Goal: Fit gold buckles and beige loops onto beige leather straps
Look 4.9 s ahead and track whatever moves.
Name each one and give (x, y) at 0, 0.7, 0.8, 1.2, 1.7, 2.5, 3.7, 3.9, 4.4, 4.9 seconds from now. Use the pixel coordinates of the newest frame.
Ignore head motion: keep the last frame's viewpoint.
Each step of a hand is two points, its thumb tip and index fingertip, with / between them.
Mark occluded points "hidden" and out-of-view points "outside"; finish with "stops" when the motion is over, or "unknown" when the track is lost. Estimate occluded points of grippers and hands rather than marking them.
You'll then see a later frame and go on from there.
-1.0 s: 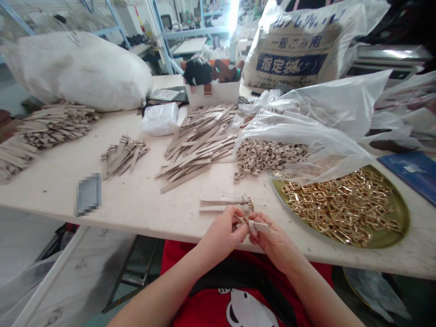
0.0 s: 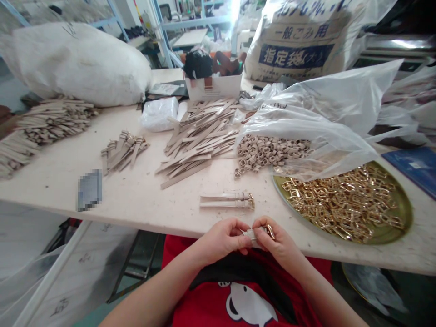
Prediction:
beige leather strap: (247, 237) (232, 270) (232, 269) (241, 261) (250, 256) (242, 211) (227, 195) (220, 195) stops
gold buckle: (269, 232) (267, 260) (268, 257) (270, 254) (275, 258) (252, 210) (250, 201) hidden hidden hidden
small beige loop: hidden hidden hidden (252, 255) (254, 256) (247, 212) (243, 198) hidden hidden hidden
beige leather strap: hidden hidden hidden hidden hidden hidden (201, 175) (221, 201) (227, 237) (235, 236)
left hand: (254, 242)/(251, 234) (255, 260)/(255, 250) (254, 259)/(256, 250) (256, 254)/(253, 246) (257, 258)/(247, 271) (244, 212)/(238, 217) (202, 181)/(202, 181) (233, 204)/(227, 204) (248, 216)/(253, 214) (249, 214)/(258, 208)
right hand: (254, 229)/(254, 232) (254, 256)/(253, 262) (254, 253)/(254, 258) (257, 250)/(255, 256) (257, 252)/(256, 257) (254, 207)/(244, 207) (255, 204)/(249, 196) (257, 209)/(250, 213) (267, 177)/(266, 181) (269, 173)/(272, 176)

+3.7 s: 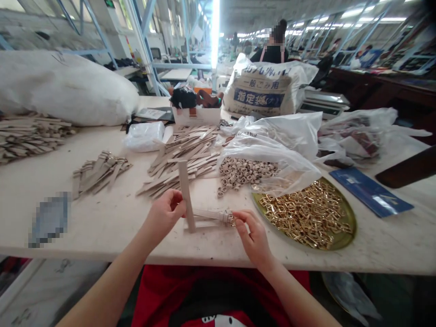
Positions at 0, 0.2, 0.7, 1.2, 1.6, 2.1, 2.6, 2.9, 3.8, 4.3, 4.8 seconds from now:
beige leather strap: (187, 196) (206, 222) (212, 261) (220, 259) (222, 262) (223, 250) (230, 238) (234, 241) (234, 245) (232, 230) (235, 234)
small beige loop: hidden hidden hidden (249, 192) (247, 213) (240, 223) (239, 230) (242, 233) (227, 246) hidden hidden
gold buckle: hidden hidden hidden hidden hidden hidden hidden hidden hidden (261, 199) (246, 219)
left hand: (188, 203)/(187, 202) (217, 224)/(211, 224) (231, 236)/(236, 233) (233, 233)/(240, 227) (235, 230)/(243, 239) (234, 232)/(240, 239) (234, 233)/(239, 246) (238, 242)/(243, 254) (237, 249)/(241, 245) (230, 232)/(233, 239) (232, 236)/(234, 245)
right hand: (238, 223)/(232, 215) (239, 227)/(233, 232) (247, 196)/(247, 200) (248, 193)/(251, 195) (250, 211)/(246, 208) (242, 220)/(242, 215) (241, 227)/(242, 225) (242, 234)/(243, 229) (243, 236)/(242, 228) (264, 202)/(263, 202) (250, 218)/(246, 215)

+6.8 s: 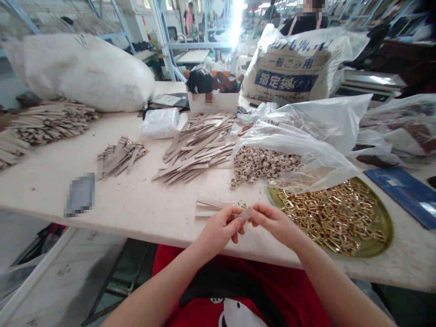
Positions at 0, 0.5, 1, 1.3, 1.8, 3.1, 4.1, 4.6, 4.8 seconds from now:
beige leather strap: (240, 219) (227, 220) (232, 215) (237, 221) (238, 223) (238, 230) (239, 247) (241, 252) (240, 261)
small beige loop: hidden (252, 180) (245, 209) (247, 216) (246, 219) (248, 231) hidden hidden hidden
left hand: (246, 219)/(244, 216) (236, 210)/(234, 215) (236, 216)/(234, 221) (240, 222)/(239, 229) (240, 224)/(238, 231) (241, 228)/(236, 226) (246, 253)/(244, 247) (243, 256)/(251, 250) (247, 257)/(252, 253)
right hand: (248, 209)/(248, 215) (254, 182)/(251, 182) (245, 206)/(244, 210) (248, 213)/(244, 211) (248, 216)/(240, 215) (247, 229)/(243, 233) (246, 242)/(245, 245) (251, 245)/(249, 248) (253, 248)/(251, 253)

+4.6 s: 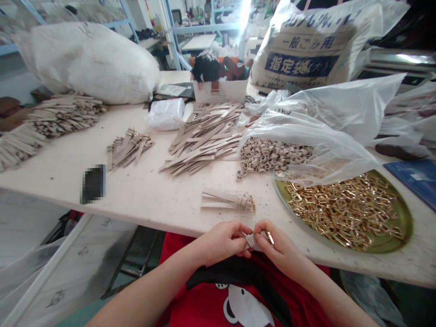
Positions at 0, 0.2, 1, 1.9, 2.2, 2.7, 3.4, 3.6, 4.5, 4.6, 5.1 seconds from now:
beige leather strap: (247, 242) (246, 250) (251, 238) (255, 245) (252, 235) (243, 215) (219, 195) (223, 197) stops
small beige loop: hidden hidden hidden hidden (254, 236) (249, 215) (235, 200) hidden hidden hidden hidden
beige leather strap: hidden hidden hidden hidden hidden hidden (191, 157) (217, 173) (240, 231) (239, 227) (236, 226)
small beige loop: hidden hidden hidden hidden hidden hidden hidden hidden hidden (272, 167) (257, 182)
left hand: (247, 246)/(256, 240) (252, 247)/(257, 243) (251, 245)/(253, 239) (250, 247)/(246, 260) (249, 240)/(245, 252) (246, 216)/(240, 222) (199, 162)/(200, 163) (219, 189)/(228, 184) (253, 213)/(254, 210) (252, 211)/(254, 208) (247, 214)/(252, 204)
right hand: (256, 235)/(254, 238) (258, 239)/(256, 243) (256, 234)/(255, 238) (257, 237)/(256, 243) (259, 226)/(254, 223) (257, 208)/(250, 206) (241, 193)/(236, 189) (256, 188)/(249, 182) (281, 175)/(279, 176) (272, 172)/(268, 170) (258, 183)/(261, 186)

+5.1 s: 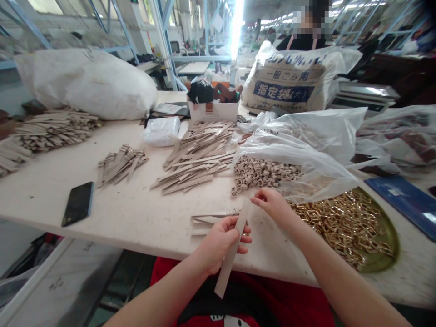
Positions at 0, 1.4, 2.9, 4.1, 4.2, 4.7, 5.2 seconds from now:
beige leather strap: (233, 248) (232, 251) (239, 232) (244, 241) (243, 241) (246, 243) (248, 241)
small beige loop: (253, 199) (238, 232) hidden hidden hidden hidden hidden
gold buckle: hidden (272, 209) (250, 241) (241, 244) stops
left hand: (243, 234)/(248, 223) (248, 235)/(248, 235) (242, 239)/(241, 242) (247, 251)/(246, 253) (248, 249)/(246, 255) (249, 250)/(246, 255) (248, 246)/(244, 253)
right hand: (253, 200)/(256, 203) (273, 214)/(272, 215) (246, 251)/(241, 232) (247, 243)/(247, 246) (249, 242)/(249, 248) (252, 238)/(251, 243) (251, 242)/(253, 247)

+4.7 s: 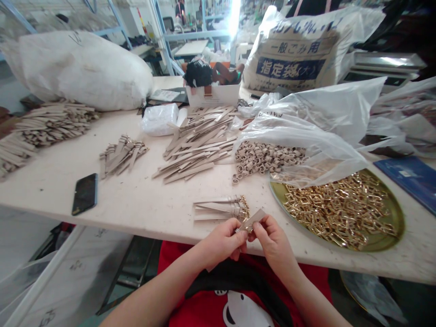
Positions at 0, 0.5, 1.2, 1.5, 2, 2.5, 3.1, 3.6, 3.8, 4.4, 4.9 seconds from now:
beige leather strap: (246, 226) (248, 225) (243, 228) (240, 230) (237, 222) (243, 211) (245, 221) (242, 227) (243, 229) (246, 237) (248, 243)
gold buckle: (243, 229) (242, 228) hidden hidden hidden hidden hidden (250, 223) (257, 221) (265, 234) (268, 241)
small beige loop: hidden hidden hidden (268, 168) (267, 185) (252, 206) (245, 220) (250, 231) (253, 229) hidden hidden
left hand: (249, 232)/(246, 237) (248, 229)/(244, 236) (254, 223)/(251, 228) (252, 221)/(248, 228) (249, 209)/(246, 216) (247, 212)/(246, 218) (244, 225)/(247, 217) (245, 229)/(243, 227) (246, 234)/(244, 231) (247, 243)/(248, 241) (248, 248)/(250, 254)
right hand: (252, 221)/(251, 227) (251, 225)/(253, 230) (284, 194)/(284, 198) (268, 171)/(269, 168) (268, 185)/(264, 180) (254, 208)/(257, 209) (250, 221)/(250, 220) (250, 227)/(244, 230) (254, 223)/(253, 229) (254, 232)/(253, 232) (255, 236)/(254, 242)

